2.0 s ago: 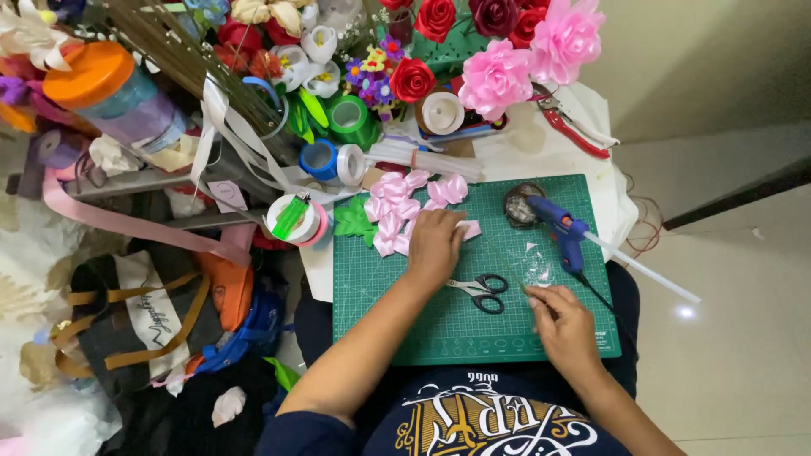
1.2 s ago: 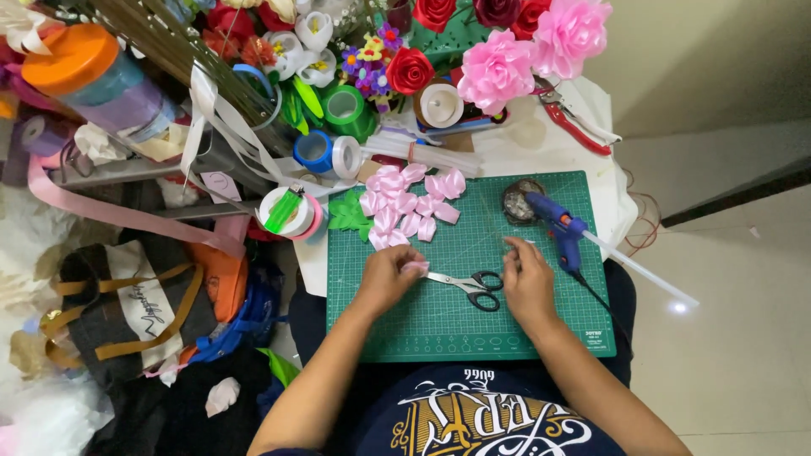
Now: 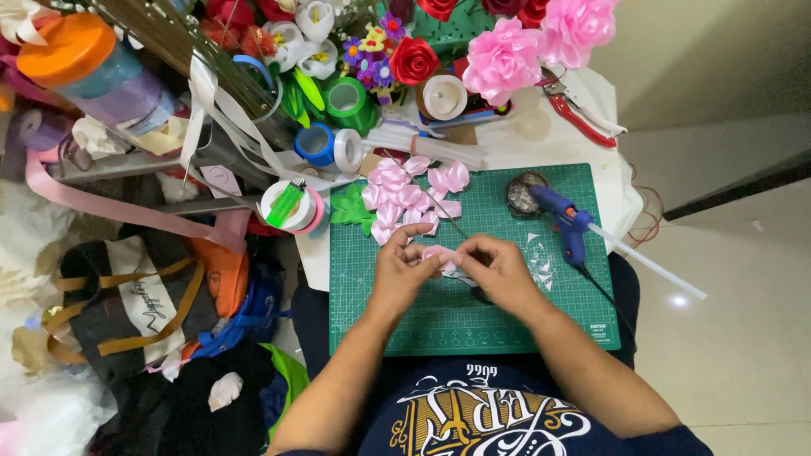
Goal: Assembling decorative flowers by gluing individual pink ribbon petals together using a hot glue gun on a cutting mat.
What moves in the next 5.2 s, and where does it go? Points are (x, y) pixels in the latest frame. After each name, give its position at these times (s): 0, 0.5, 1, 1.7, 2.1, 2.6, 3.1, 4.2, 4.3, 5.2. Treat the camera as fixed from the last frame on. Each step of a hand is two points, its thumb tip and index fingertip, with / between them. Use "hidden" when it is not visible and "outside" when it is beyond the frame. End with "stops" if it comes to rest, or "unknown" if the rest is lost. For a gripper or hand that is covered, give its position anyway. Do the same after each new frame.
blue hot glue gun: (566, 215) (566, 215) (566, 215) (567, 218) (574, 215) (532, 297) (523, 295) (554, 248) (568, 223) (561, 217)
thin green wire stem: (432, 199) (437, 202) (453, 198) stops
pink ribbon petal: (438, 256) (407, 260) (419, 258) (439, 258) (428, 251) (434, 246) (437, 246) (436, 246) (430, 245) (394, 242)
left hand: (448, 258)/(431, 229) (414, 267)/(411, 263) (423, 259)/(423, 257) (440, 260)/(439, 256) (431, 252)/(429, 251) (437, 246)/(433, 249) (443, 246)/(439, 247) (442, 244)/(436, 248) (435, 245)/(429, 249) (396, 243)/(392, 248)
right hand: (453, 261)/(451, 257) (471, 240)/(475, 233) (446, 255)/(443, 252) (555, 250)/(589, 241) (561, 228)/(562, 233) (526, 314)/(528, 294) (516, 312)/(519, 294) (544, 266)/(552, 269) (558, 240)/(569, 246) (501, 267)/(497, 244)

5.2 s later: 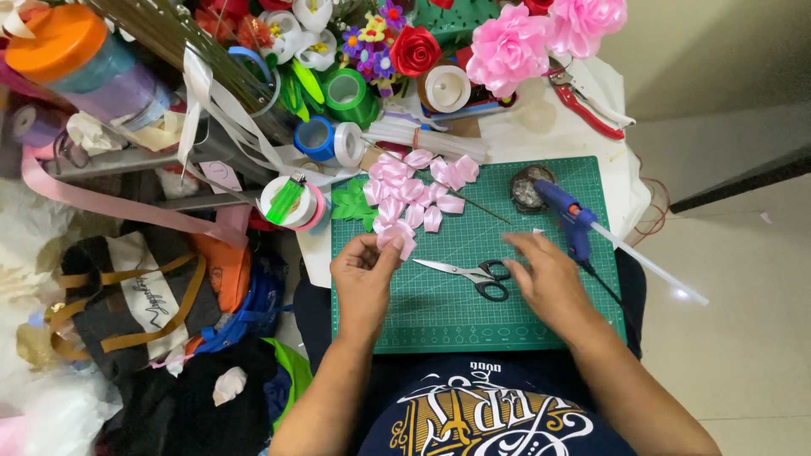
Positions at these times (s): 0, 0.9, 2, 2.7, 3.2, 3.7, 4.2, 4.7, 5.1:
pink ribbon petal: (397, 239) (325, 246) (418, 235) (422, 238) (423, 238) (415, 237) (419, 241) (417, 252) (416, 253)
pink ribbon petal: (450, 204) (449, 204) (451, 230) (448, 228) (448, 228) (441, 228) (444, 232) (441, 239) (438, 240)
left hand: (399, 240)/(395, 245) (327, 243)/(325, 247) (427, 232)/(422, 236) (432, 236)/(428, 237) (431, 241)/(428, 234) (434, 243)/(415, 222) (439, 251)/(417, 221) (435, 260)/(417, 215) (434, 262)/(418, 213)
right hand: (506, 263)/(501, 239) (454, 215)/(449, 198) (452, 242)/(456, 234) (449, 236)/(457, 232) (449, 238)/(459, 239) (443, 247)/(450, 238) (443, 245)/(449, 249) (441, 253)/(451, 258) (450, 253)/(453, 253)

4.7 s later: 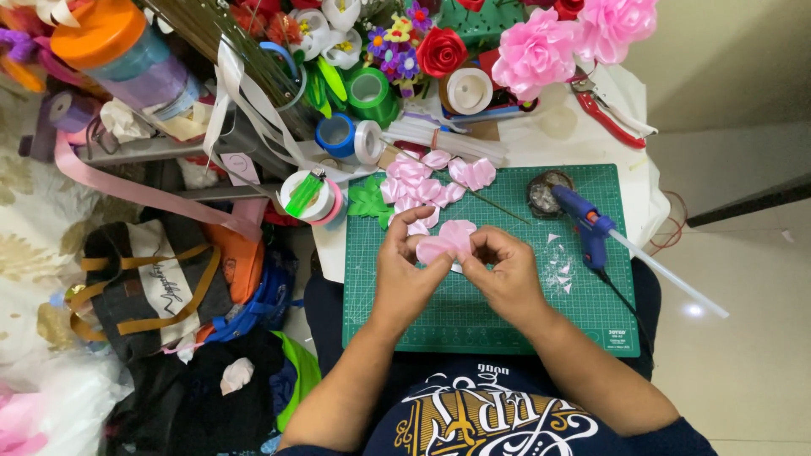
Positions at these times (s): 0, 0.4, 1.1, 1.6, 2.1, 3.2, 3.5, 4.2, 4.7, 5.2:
pink ribbon petal: (432, 250) (431, 251) (428, 250) (443, 265) (447, 262) (459, 254) (463, 254) (453, 253) (446, 258) (445, 267)
pink ribbon petal: (456, 238) (452, 240) (442, 240) (450, 250) (443, 246) (469, 251) (469, 250) (471, 257) (440, 244) (439, 252)
left hand: (450, 259)/(434, 214) (449, 260)/(435, 212) (445, 255)/(434, 209) (456, 264)/(448, 218) (454, 250)/(447, 231) (468, 251)/(461, 249) (468, 256)/(469, 255) (457, 250)/(450, 244) (447, 242)/(444, 225) (451, 254)/(430, 212)
right hand: (455, 252)/(465, 258) (464, 252)/(467, 253) (460, 258)/(462, 254) (463, 264)/(465, 267) (461, 280)/(472, 269) (472, 252)/(483, 250) (475, 261)/(480, 256) (485, 264)/(490, 245) (585, 261)/(628, 257) (574, 238)/(569, 264)

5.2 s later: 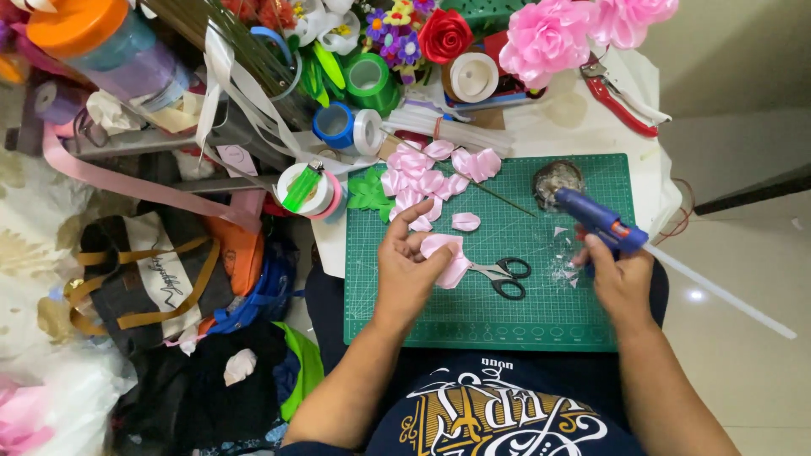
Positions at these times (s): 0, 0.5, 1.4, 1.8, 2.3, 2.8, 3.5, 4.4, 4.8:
blue hot glue gun: (601, 223) (556, 285) (549, 286) (549, 286) (552, 268) (587, 200) (603, 210) stops
pink ribbon petal: (446, 263) (452, 263) (456, 263) (456, 262) (454, 261) (455, 254) (470, 238) (472, 244) (475, 247)
pink ribbon petal: (440, 248) (447, 249) (448, 251) (449, 251) (448, 250) (449, 239) (485, 247) (479, 240) (481, 241)
left hand: (452, 250)/(431, 206) (458, 254)/(435, 202) (463, 255)/(440, 203) (465, 254)/(444, 201) (463, 255)/(439, 202) (459, 240)/(437, 206) (477, 236)/(457, 213) (486, 245)/(473, 241) (491, 246)/(479, 242)
right hand: (581, 232)/(574, 258) (545, 298)/(543, 286) (541, 294)/(541, 287) (541, 295)/(542, 286) (543, 281)/(551, 274) (578, 213)/(591, 216) (482, 269)/(505, 245) (493, 249)/(494, 243) (500, 253)/(495, 241)

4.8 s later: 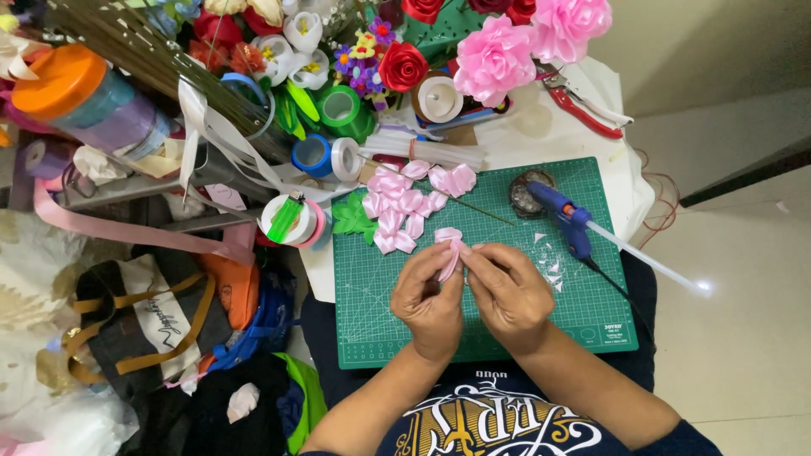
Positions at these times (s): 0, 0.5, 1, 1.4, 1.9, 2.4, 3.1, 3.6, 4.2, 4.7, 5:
pink ribbon petal: (449, 260) (462, 249) (470, 264) (470, 268) (467, 268) (468, 263) (466, 264) (467, 260) (475, 255) (479, 262) (480, 264)
pink ribbon petal: (454, 253) (466, 245) (471, 259) (473, 267) (472, 265) (474, 259) (472, 258) (474, 258) (482, 252) (487, 259) (487, 261)
left hand: (466, 257)/(453, 255) (465, 264)/(455, 242) (463, 261)/(449, 250) (468, 270)/(454, 235) (453, 257)/(437, 229) (454, 259)/(433, 232) (453, 262)/(431, 239) (452, 260)/(429, 238) (465, 270)/(443, 243) (466, 271)/(451, 266) (462, 272)/(450, 268)
right hand: (472, 263)/(466, 252) (471, 255)/(463, 251) (470, 278)/(465, 273) (476, 287)/(465, 286) (487, 281)/(487, 271) (475, 265)/(480, 270) (473, 261)/(466, 259) (467, 269)/(461, 260) (468, 261)/(464, 257) (471, 269)/(470, 271) (473, 271)/(472, 274)

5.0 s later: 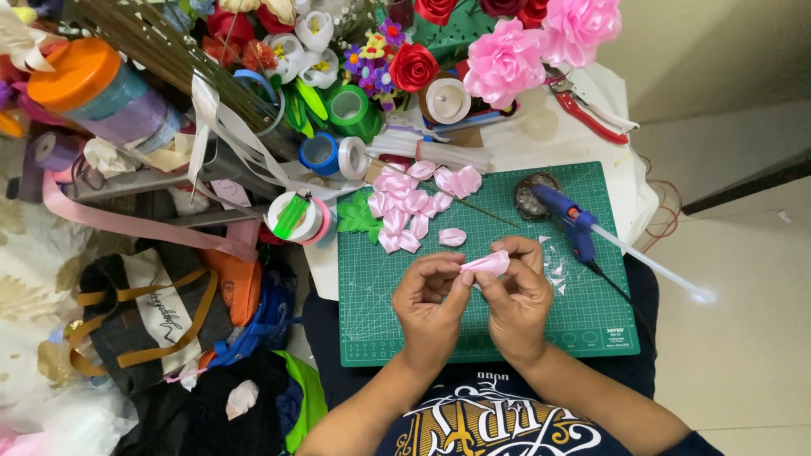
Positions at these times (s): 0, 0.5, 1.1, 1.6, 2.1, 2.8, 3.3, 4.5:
pink ribbon petal: (485, 265) (487, 265) (492, 263) (478, 266) (473, 277) (473, 262) (456, 266) (405, 288)
pink ribbon petal: (493, 262) (494, 263) (497, 262) (481, 263) (476, 276) (476, 261) (459, 265) (408, 288)
left hand: (468, 272)/(456, 268) (469, 269)/(466, 262) (472, 268)/(472, 262) (459, 263)/(461, 263) (458, 265)/(461, 264) (444, 262)/(454, 257) (421, 257)/(424, 245) (398, 273)/(394, 259)
right hand: (479, 272)/(477, 275) (479, 272)/(481, 272) (478, 269)/(484, 272) (471, 280)/(492, 263) (490, 291)/(497, 275) (484, 259)/(490, 250) (470, 265)/(470, 253) (447, 239)/(452, 225)

